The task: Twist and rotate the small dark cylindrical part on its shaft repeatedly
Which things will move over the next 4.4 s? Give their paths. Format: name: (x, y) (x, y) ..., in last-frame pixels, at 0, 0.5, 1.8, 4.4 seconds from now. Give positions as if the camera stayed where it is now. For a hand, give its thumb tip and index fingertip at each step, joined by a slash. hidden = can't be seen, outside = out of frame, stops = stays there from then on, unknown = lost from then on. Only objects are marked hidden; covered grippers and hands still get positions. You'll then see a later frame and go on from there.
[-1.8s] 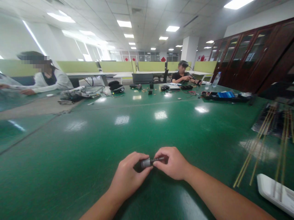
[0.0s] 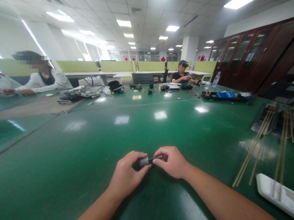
left hand: (147, 164)/(146, 158) (147, 164)/(146, 158) (146, 164)/(145, 157) (144, 189)/(140, 169)
right hand: (154, 161)/(154, 160) (154, 162)/(154, 161) (157, 161)/(157, 159) (159, 152)/(158, 168)

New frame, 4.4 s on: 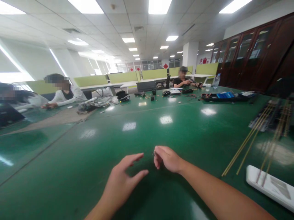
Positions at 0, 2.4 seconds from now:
left hand: (144, 172)/(142, 159) (117, 164)/(115, 156)
right hand: (155, 146)/(156, 160) (161, 141)/(160, 146)

